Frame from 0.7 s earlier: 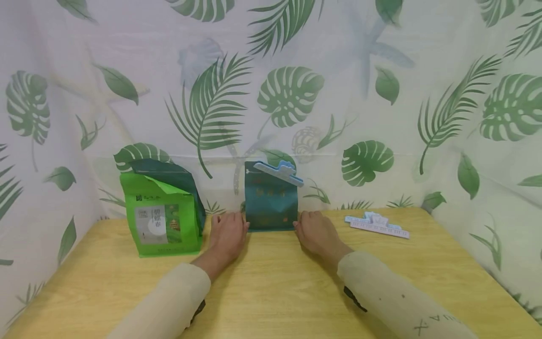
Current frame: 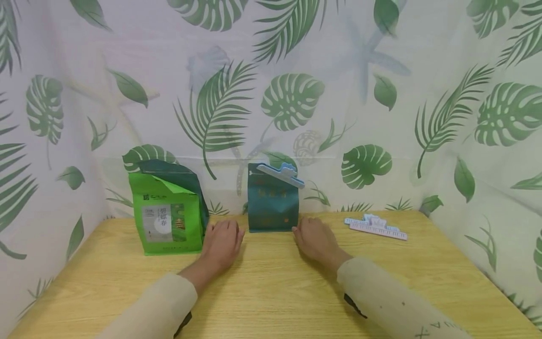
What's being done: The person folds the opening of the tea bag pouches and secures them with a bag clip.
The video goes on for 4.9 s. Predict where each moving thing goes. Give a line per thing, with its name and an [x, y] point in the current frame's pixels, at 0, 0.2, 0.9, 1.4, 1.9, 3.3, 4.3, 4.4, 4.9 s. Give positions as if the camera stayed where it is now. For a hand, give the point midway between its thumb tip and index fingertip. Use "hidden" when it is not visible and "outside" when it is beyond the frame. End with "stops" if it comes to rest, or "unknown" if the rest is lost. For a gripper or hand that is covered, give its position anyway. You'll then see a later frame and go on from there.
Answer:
left hand: [252, 227] [252, 229] [246, 236] [239, 239] [231, 240] [189, 245] [164, 240] stops
right hand: [305, 225] [303, 226] [292, 227] [284, 228] [275, 227] [234, 238] [216, 238] stops

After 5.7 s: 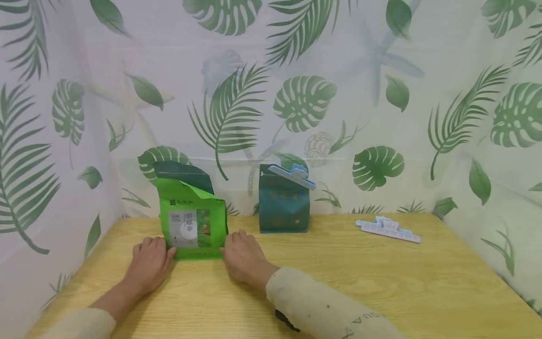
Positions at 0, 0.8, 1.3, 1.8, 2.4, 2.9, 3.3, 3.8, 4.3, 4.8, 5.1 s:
bright green tea pouch: [193, 220] [201, 221] [208, 222] [217, 223] [227, 224] [237, 223] [246, 223] [255, 222] [265, 222] [276, 221] [281, 219]
left hand: [187, 243] [195, 244] [202, 244] [210, 245] [219, 245] [227, 243] [234, 244] [243, 246] [251, 245] [261, 244] [265, 243]
right hand: [238, 242] [247, 246] [253, 246] [262, 246] [271, 246] [279, 246] [287, 247] [295, 248] [303, 247] [312, 246] [317, 245]

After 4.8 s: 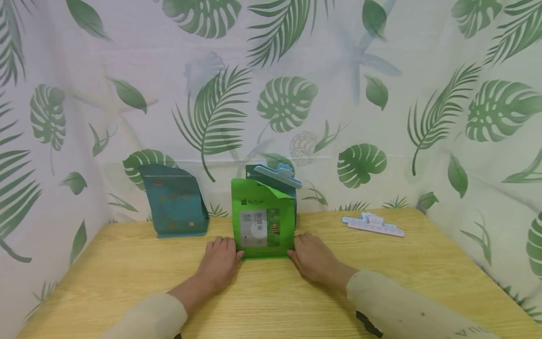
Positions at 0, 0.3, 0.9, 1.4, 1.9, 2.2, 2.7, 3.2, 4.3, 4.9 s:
bright green tea pouch: [263, 220] [268, 218] [274, 215] stops
left hand: [250, 244] [254, 243] [259, 239] [260, 238] [260, 240] [260, 236] [256, 207] [270, 173] [286, 185] [289, 184]
right hand: [300, 244] [305, 243] [309, 238] [309, 237] [308, 238] [308, 233] [312, 207] [311, 184] [299, 191] [300, 190]

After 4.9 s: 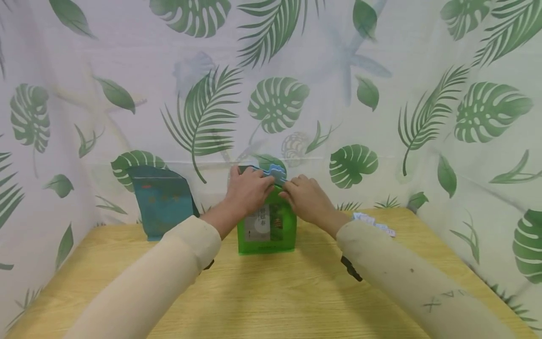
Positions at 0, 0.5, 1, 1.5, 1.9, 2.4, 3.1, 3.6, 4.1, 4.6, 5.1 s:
pink bag clip: [374, 227] [374, 227] [374, 227] [374, 227] [363, 230] [363, 233] [333, 198] [322, 195] [317, 195] [306, 193] [292, 190]
right hand: [292, 191] [318, 186] [350, 191] [369, 209] [368, 221] [362, 220] [333, 191] [325, 190] [321, 190] [312, 190] [300, 186]

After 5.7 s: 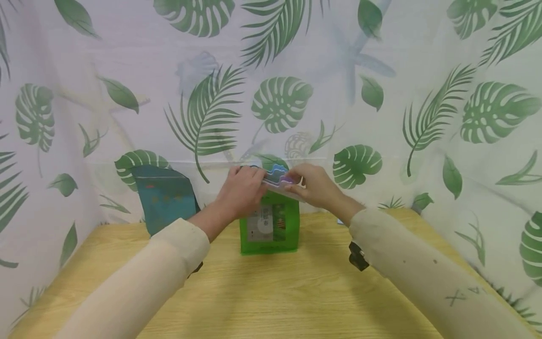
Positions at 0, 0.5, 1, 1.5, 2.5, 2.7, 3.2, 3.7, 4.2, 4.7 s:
teal tea pouch: [168, 202] [168, 202] [168, 202] [168, 202] [166, 205] [166, 207] [165, 211] [164, 218] [164, 229] [168, 239]
left hand: [275, 180] [245, 179] [202, 183] [165, 194] [164, 210] [166, 212] [166, 218] [165, 223] [165, 233] [170, 240]
right hand: [292, 183] [294, 183] [293, 178] [289, 173] [290, 176] [290, 176] [271, 186] [251, 218] [234, 239] [234, 245]

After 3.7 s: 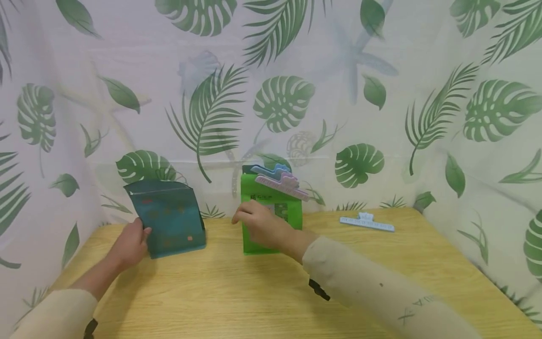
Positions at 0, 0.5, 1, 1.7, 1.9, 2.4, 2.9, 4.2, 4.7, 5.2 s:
teal tea pouch: [169, 218] [169, 230] [174, 240] [173, 240] [172, 240] [170, 243] [172, 242] [183, 247] [191, 249] [199, 251]
left hand: [166, 223] [167, 233] [172, 240] [166, 261] [165, 259] [167, 256] [175, 259] [189, 261] [195, 262] [202, 266]
right hand: [253, 217] [236, 239] [236, 245] [233, 248] [232, 248] [231, 253] [231, 256] [240, 259] [246, 261] [253, 264]

